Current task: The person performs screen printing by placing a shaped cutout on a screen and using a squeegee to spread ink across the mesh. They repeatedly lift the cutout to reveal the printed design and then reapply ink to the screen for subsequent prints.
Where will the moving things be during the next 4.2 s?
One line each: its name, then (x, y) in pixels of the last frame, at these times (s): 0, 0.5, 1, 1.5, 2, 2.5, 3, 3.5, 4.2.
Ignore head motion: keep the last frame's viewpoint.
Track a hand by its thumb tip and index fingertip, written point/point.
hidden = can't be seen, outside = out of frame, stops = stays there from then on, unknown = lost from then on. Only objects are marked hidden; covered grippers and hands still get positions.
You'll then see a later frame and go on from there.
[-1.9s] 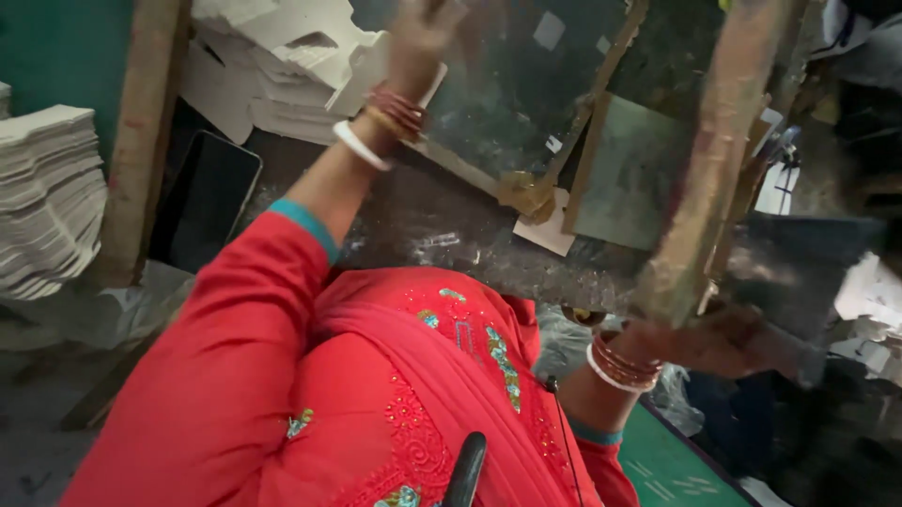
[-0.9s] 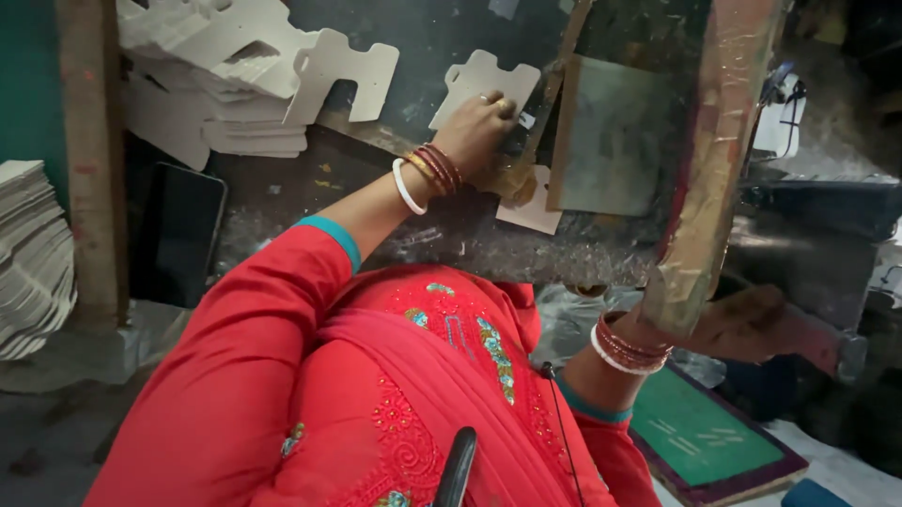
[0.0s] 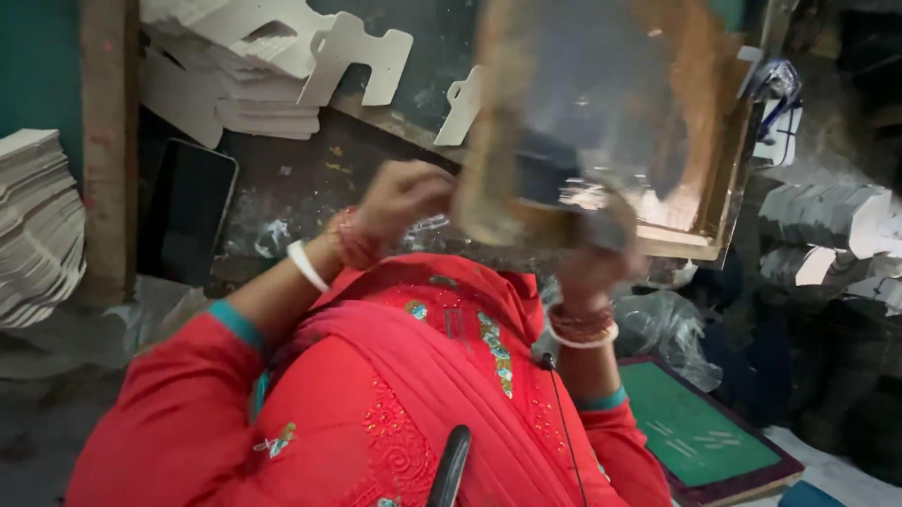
wooden screen printing frame: (606, 113) (570, 113) (577, 119) (648, 104) (711, 103) (737, 124) (691, 137) (575, 108) (566, 109)
squeegee: (599, 204) (480, 60) (479, 195) (733, 206) (800, 232) (829, 244) (783, 214) (484, 94) (473, 164)
white notched card cutout: (359, 54) (359, 54) (359, 54) (359, 54) (327, 49) (476, 52) (471, 97) hidden hidden
left hand: (458, 210)/(458, 202) (408, 230)/(372, 199) (409, 235)/(374, 205) (455, 83)/(446, 72) (350, 14)/outside (498, 119)/(505, 110) (487, 152)/(495, 150) (411, 219)/(381, 190) (411, 218)/(378, 187)
right hand: (594, 214)/(608, 196) (502, 83)/(486, 56) (489, 223)/(478, 196) (706, 239)/(743, 226) (767, 263)/(787, 261) (731, 262)/(804, 276) (744, 244)/(801, 233) (518, 120)/(498, 98) (511, 177)/(498, 159)

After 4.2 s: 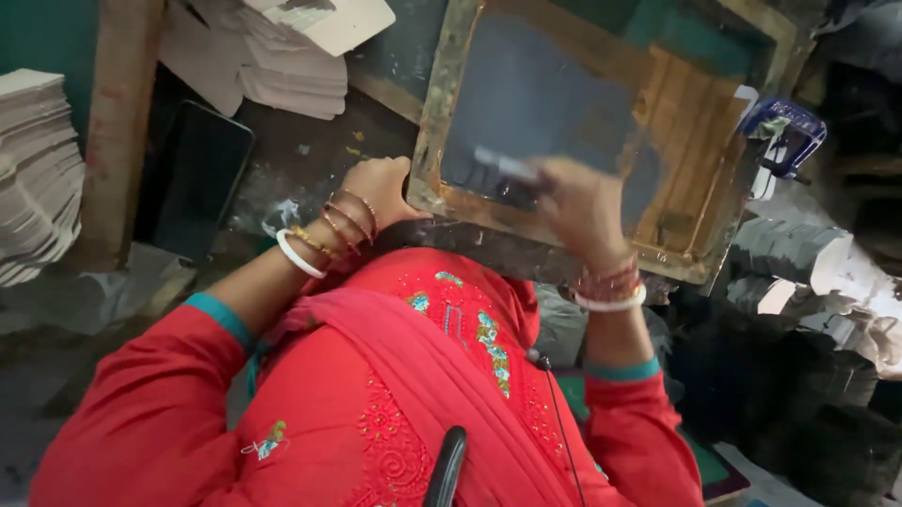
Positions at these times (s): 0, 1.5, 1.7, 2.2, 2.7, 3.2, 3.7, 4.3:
wooden screen printing frame: (603, 124) (731, 97) (757, 95) (762, 94) (756, 150) (773, 176) (676, 141) (607, 126)
squeegee: (507, 169) (807, 236) (829, 262) (835, 271) (838, 279) (851, 289) (692, 237) (502, 176)
white notched card cutout: hidden (507, 93) outside hidden hidden hidden hidden hidden
white notched card cutout: (338, 17) (338, 17) (338, 17) (359, 31) (504, 50) (531, 83) (532, 101) (532, 101)
left hand: (434, 216)/(403, 181) (503, 50)/(492, 31) outside (388, 78)/(389, 68) (510, 113)/(515, 94) (525, 140)/(543, 137) (501, 213)/(503, 211) (436, 214)/(395, 181)
right hand: (544, 187)/(533, 167) (769, 268)/(781, 271) (787, 285)/(807, 286) (801, 284)/(823, 289) (824, 299)/(838, 302) (824, 306)/(833, 301) (699, 257)/(709, 230) (539, 190)/(536, 176)

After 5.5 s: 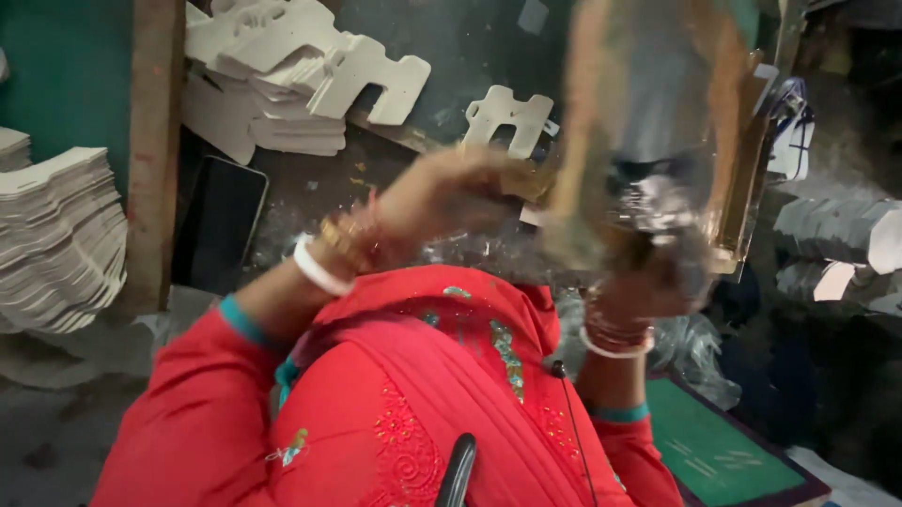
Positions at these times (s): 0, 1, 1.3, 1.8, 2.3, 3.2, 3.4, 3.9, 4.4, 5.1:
wooden screen printing frame: (655, 127) (722, 161) (716, 158) (727, 173) (665, 142) (593, 128) (596, 128) (679, 131) (709, 116) (740, 121)
squeegee: (669, 225) (802, 289) (799, 279) (806, 277) (691, 235) (495, 180) (498, 206) (749, 221) (788, 232) (809, 248)
white notched card cutout: (371, 76) (353, 81) (440, 127) (511, 122) (500, 117) (500, 117) (500, 117) (500, 117) (495, 111) hidden
left hand: (494, 207)/(511, 171) (386, 119)/(380, 118) (464, 170)/(471, 152) (522, 171)/(539, 160) (509, 213)/(519, 204) (425, 241)/(390, 210) (427, 245)/(390, 216) (483, 105)/(477, 94) (480, 78)/(474, 68) (367, 108)/(359, 94)
right hand: (655, 235)/(669, 215) (783, 304)/(803, 274) (804, 311)/(812, 272) (809, 302)/(833, 264) (688, 237)/(700, 216) (502, 211)/(482, 182) (512, 233)/(499, 206) (719, 258)/(735, 238) (752, 267)/(787, 267) (780, 277)/(811, 265)

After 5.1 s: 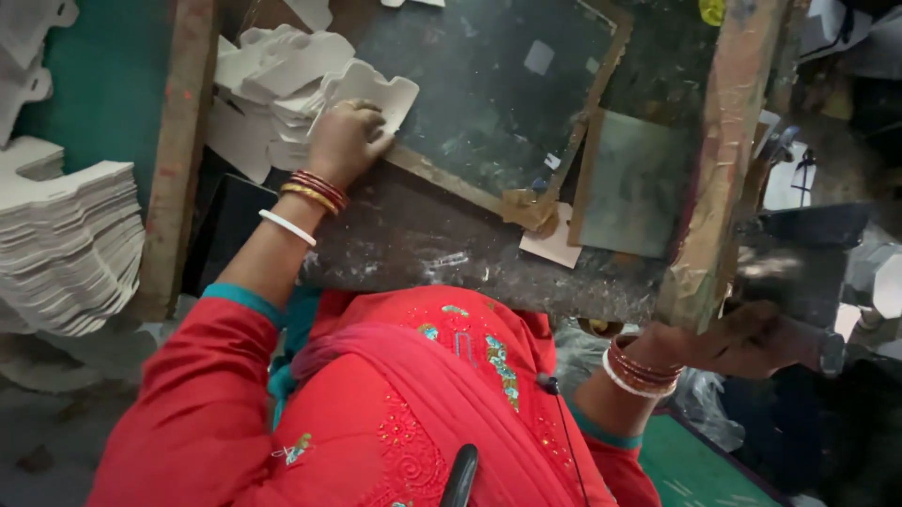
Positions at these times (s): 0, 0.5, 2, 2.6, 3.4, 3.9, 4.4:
wooden screen printing frame: (733, 162) (733, 200) (597, 164) (601, 168) (694, 171) (733, 141) (730, 157)
squeegee: (801, 282) (810, 294) (493, 195) (499, 216) (795, 275) (826, 281) (816, 306)
white notched card cutout: (369, 96) (490, 120) hidden hidden (509, 152) (502, 152) hidden
white notched card cutout: hidden (366, 97) (366, 97) (366, 97) (366, 97) (366, 97) (409, 125)
left hand: (388, 136)/(381, 124) (501, 164)/(516, 155) (445, 259)/(408, 233) (444, 266)/(407, 236) (488, 125)/(487, 118) (495, 116)/(496, 107) (423, 173)/(429, 161)
right hand: (774, 308)/(803, 298) (776, 327)/(815, 332) (531, 215)/(520, 194) (505, 241)/(491, 216) (748, 312)/(765, 292) (783, 308)/(831, 307) (783, 317)/(833, 327)

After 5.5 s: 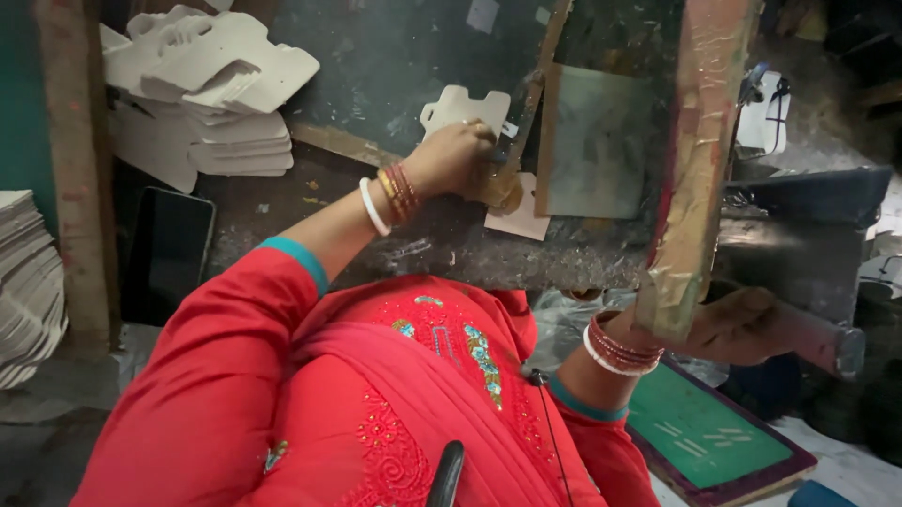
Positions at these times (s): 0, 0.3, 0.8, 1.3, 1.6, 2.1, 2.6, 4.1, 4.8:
wooden screen printing frame: (702, 162) (704, 168) (634, 155) (534, 125) (537, 123) (534, 126) (541, 128) (656, 109) (650, 158)
squeegee: (801, 265) (806, 262) (698, 218) (444, 86) (437, 139) (445, 149) (439, 175) (741, 240) (734, 221)
white notched card cutout: (465, 113) (467, 114) (454, 130) hidden hidden hidden hidden hidden hidden
white notched card cutout: (257, 68) (257, 68) (257, 68) (257, 68) (257, 68) (257, 68) (257, 68) (243, 75) (425, 101)
left hand: (487, 176)/(494, 156) (488, 171)/(496, 161) (460, 224)/(471, 219) (396, 249)/(353, 228) (395, 251)/(355, 227) (388, 250)/(349, 219) (386, 256)/(348, 222) (277, 109)/(275, 104) (455, 144)/(463, 130)
right hand: (750, 300)/(802, 306) (759, 289)/(816, 293) (683, 255)/(717, 241) (477, 109)/(456, 90) (464, 157)/(441, 144) (474, 161)/(462, 143) (453, 201)/(432, 178) (712, 270)/(739, 268) (714, 257)/(756, 241)

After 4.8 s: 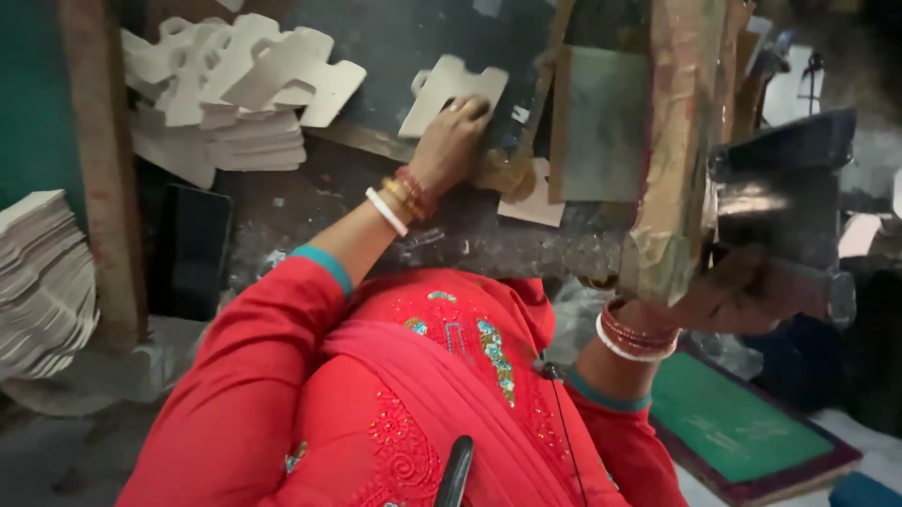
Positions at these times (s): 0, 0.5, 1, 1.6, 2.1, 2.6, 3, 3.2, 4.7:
wooden screen printing frame: (691, 148) (716, 155) (598, 130) (562, 129) (564, 123) (547, 119) (648, 108) (667, 101) (727, 151)
squeegee: (782, 211) (822, 226) (602, 212) (453, 192) (470, 119) (520, 178) (767, 210) (792, 211) (840, 224)
white notched card cutout: (454, 94) (483, 108) (451, 118) (451, 118) (451, 118) (451, 118) (451, 118) (463, 125) hidden
white notched card cutout: (318, 85) (318, 85) (318, 85) (318, 85) (318, 85) (318, 85) (318, 85) (318, 85) (483, 98)
left hand: (483, 138)/(491, 124) (500, 151)/(515, 143) (449, 204)/(462, 202) (416, 241)/(377, 216) (415, 243)/(377, 216) (423, 249)/(391, 224) (455, 82)/(442, 71) (462, 83)/(452, 66) (498, 149)/(506, 145)
right hand: (760, 250)/(805, 233) (761, 248)/(824, 236) (595, 217)/(605, 198) (490, 204)/(478, 185) (481, 151)/(461, 123) (532, 215)/(536, 199) (741, 240)/(742, 248) (752, 249)/(796, 251) (794, 249)/(837, 226)

